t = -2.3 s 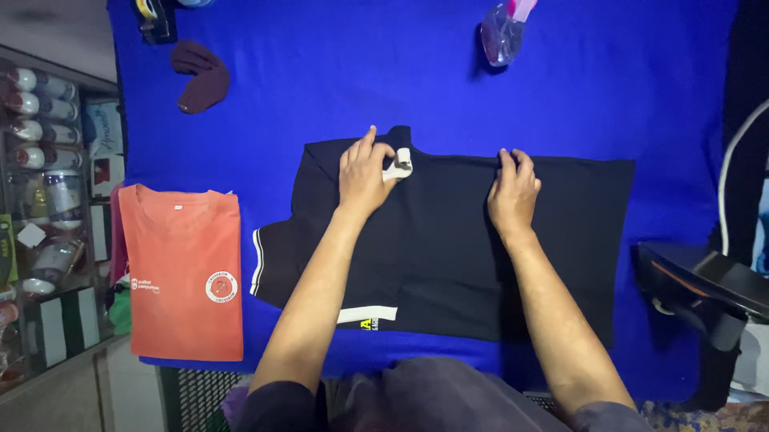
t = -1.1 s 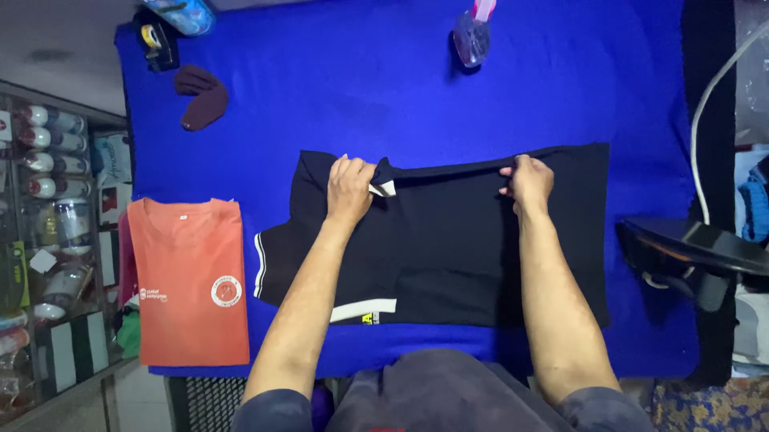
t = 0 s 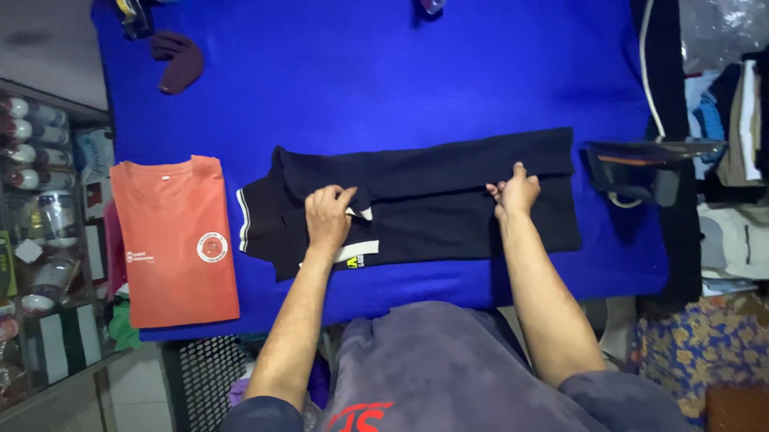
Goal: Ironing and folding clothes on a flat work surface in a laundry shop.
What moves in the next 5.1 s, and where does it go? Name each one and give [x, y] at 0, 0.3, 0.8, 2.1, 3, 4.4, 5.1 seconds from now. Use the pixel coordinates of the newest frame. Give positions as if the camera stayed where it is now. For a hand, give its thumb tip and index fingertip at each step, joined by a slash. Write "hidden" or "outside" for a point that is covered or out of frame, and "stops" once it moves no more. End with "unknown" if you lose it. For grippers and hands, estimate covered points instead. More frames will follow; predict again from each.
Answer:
black polo shirt with white trim: [415, 202] [418, 208] [417, 205] [385, 216] [388, 208] [378, 217] [386, 219]
left hand: [344, 208]/[354, 190] [340, 207]/[349, 191] [350, 222]/[355, 195] [289, 218]/[280, 217] [265, 181]/[266, 180] [315, 275]/[312, 256] [256, 198]/[247, 183]
right hand: [520, 163]/[519, 175] [531, 173]/[527, 188] [526, 185]/[541, 188] [344, 243]/[339, 235] [345, 217]/[346, 204] [357, 253]/[355, 247] [362, 200]/[361, 184]

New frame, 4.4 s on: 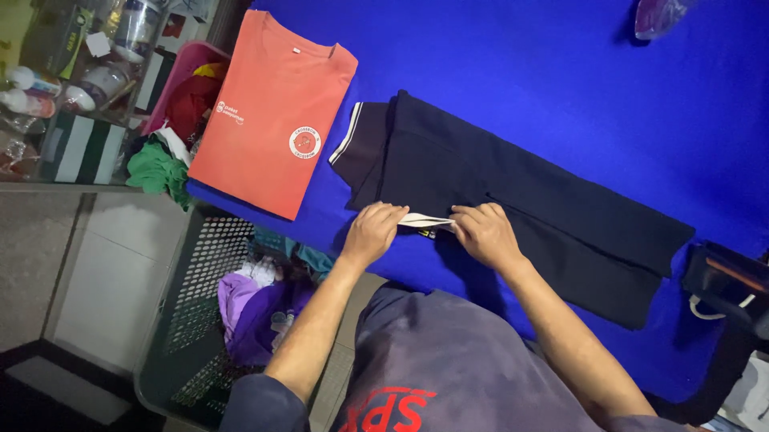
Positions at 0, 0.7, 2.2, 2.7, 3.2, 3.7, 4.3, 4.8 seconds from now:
black polo shirt with white trim: [507, 206] [505, 212] [515, 211] [527, 209] [527, 209] [527, 209] [541, 221] [533, 218]
left hand: [395, 225]/[406, 206] [381, 122]/[382, 103] [504, 214]/[511, 204] [545, 200]/[559, 181] [542, 210]/[556, 174] [526, 212]/[530, 176] [432, 244]/[438, 223] [411, 246]/[428, 230]
right hand: [452, 227]/[454, 220] [482, 181]/[489, 166] [599, 250]/[615, 245] [577, 200]/[598, 183] [600, 229]/[649, 218] [614, 231]/[661, 222] [467, 261]/[475, 224] [475, 249]/[472, 234]

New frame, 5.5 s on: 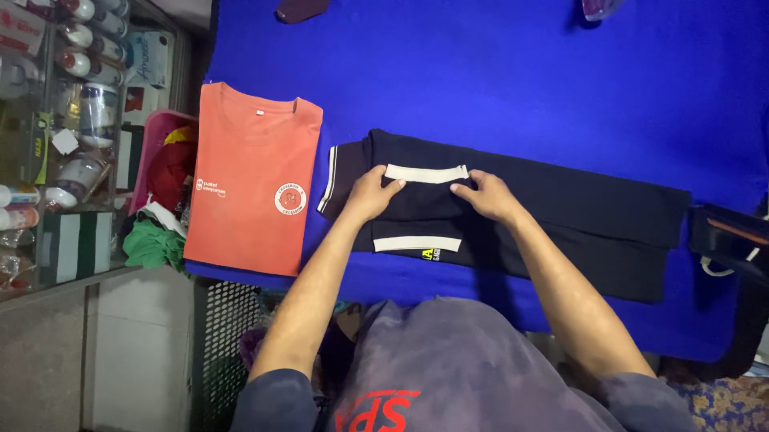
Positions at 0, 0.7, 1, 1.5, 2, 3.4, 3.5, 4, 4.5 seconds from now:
black polo shirt with white trim: [505, 214] [492, 222] [492, 222] [492, 222] [492, 222] [492, 222] [492, 222] [492, 222] [456, 210]
clothes iron with white cord: [731, 238] [731, 238] [731, 238] [731, 238] [696, 250] [569, 198] [593, 201] [545, 199] [455, 160]
left hand: [403, 178]/[390, 174] [434, 194]/[427, 167] [434, 199]/[427, 169] [444, 215]/[433, 178] [448, 214]/[431, 178] [444, 217]/[432, 193] [444, 215]/[428, 191] [414, 181]/[411, 148] [399, 203]/[403, 190]
right hand: [455, 184]/[462, 180] [437, 194]/[439, 165] [438, 197]/[442, 167] [539, 224]/[571, 206] [681, 252]/[717, 272] [544, 202]/[575, 192] [567, 201]/[600, 193] [533, 206]/[554, 181] [440, 162]/[463, 150]

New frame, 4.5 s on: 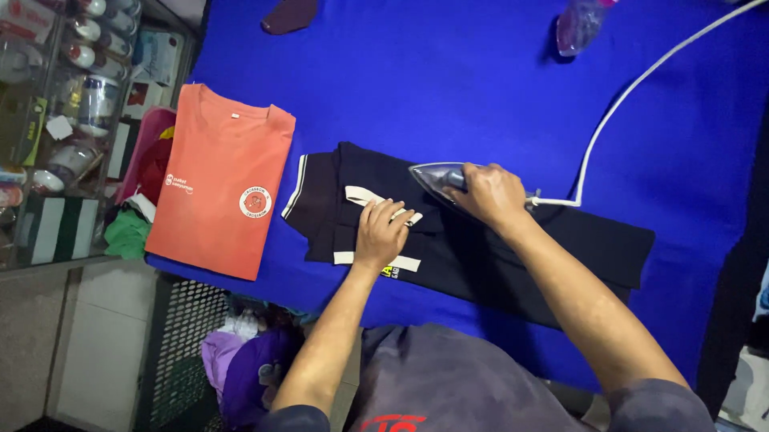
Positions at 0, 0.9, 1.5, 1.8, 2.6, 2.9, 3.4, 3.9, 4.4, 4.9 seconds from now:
black polo shirt with white trim: [463, 238] [462, 235] [476, 241] stops
clothes iron with white cord: [463, 188] [405, 160] [487, 196] [529, 206] [635, 241] [727, 240] [693, 275] [703, 284] stops
left hand: [405, 225]/[410, 212] [404, 223]/[406, 212] [406, 212]/[410, 203] [437, 197]/[430, 184] [450, 217]/[447, 192] [486, 273]/[489, 238] [483, 270]/[485, 235] [517, 285]/[528, 250] [540, 309]/[557, 271] [587, 315]/[601, 292]
right hand: [448, 189]/[471, 179] [388, 170]/[409, 154] [467, 194]/[492, 183] [509, 206]/[534, 197] [612, 228]/[645, 230] [712, 237]/[733, 250] [694, 286]/[700, 295] [591, 282]/[610, 287] [579, 289]/[606, 302] [607, 311]/[585, 307]

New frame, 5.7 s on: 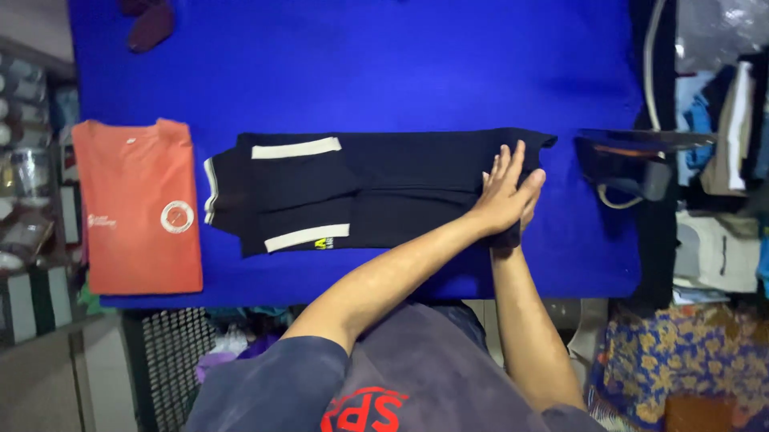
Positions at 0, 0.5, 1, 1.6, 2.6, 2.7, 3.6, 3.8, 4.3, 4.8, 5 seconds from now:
black polo shirt with white trim: [384, 190] [339, 201] [310, 194] [279, 197] [299, 198] [299, 198] [301, 190] [301, 190] [426, 179] [431, 183] [431, 183]
clothes iron with white cord: [633, 162] [633, 162] [633, 162] [633, 162] [633, 162] [633, 162] [633, 162] [633, 162] [633, 162] [633, 162] [601, 187]
left hand: [540, 176]/[517, 142] [301, 188]/[328, 177] [310, 207]/[303, 193] [263, 198]/[255, 189] [272, 203]/[252, 181] [282, 204]/[259, 179] [292, 194]/[268, 172] [295, 194]/[268, 173] [388, 197]/[369, 164] [407, 206]/[390, 168] [407, 209]/[390, 170]
right hand: [541, 183]/[514, 152] [313, 207]/[321, 176] [286, 167]/[279, 146] [263, 143]/[265, 128] [283, 196]/[273, 168] [314, 190]/[307, 162] [356, 173]/[366, 160] [362, 173]/[371, 160] [494, 165]/[507, 154] [476, 207]/[512, 183] [570, 200]/[609, 207]

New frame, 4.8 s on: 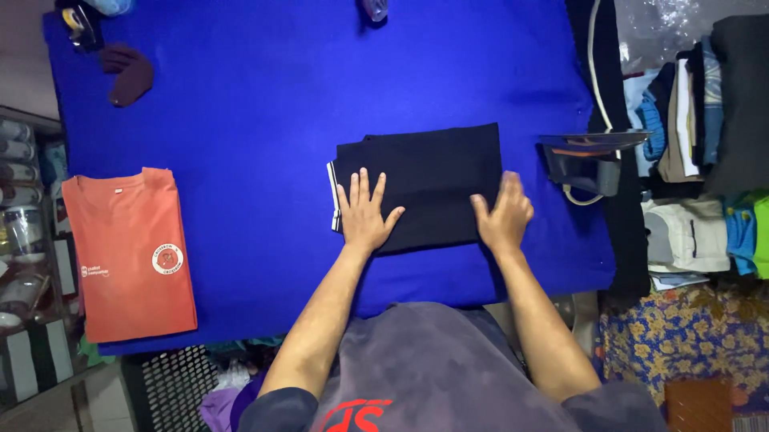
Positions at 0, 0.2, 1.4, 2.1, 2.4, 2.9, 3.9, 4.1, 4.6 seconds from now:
clothes iron with white cord: [585, 162] [587, 166] [461, 144] [394, 148] [385, 135] [494, 132] [440, 218] [419, 207] [408, 209]
left hand: [403, 207]/[381, 172] [402, 210]/[382, 174] [394, 214]/[371, 181] [373, 211]/[341, 190] [372, 212]/[341, 190] [369, 212]/[348, 187] [369, 234]/[340, 189] [367, 236]/[345, 191] [355, 222]/[349, 193]
right hand: [470, 200]/[501, 173] [560, 183]/[599, 185] [451, 148]/[471, 124] [387, 167]/[402, 145] [375, 149]/[396, 124] [485, 128]/[512, 115] [431, 229]/[448, 211] [408, 220]/[427, 205] [399, 224]/[415, 207]

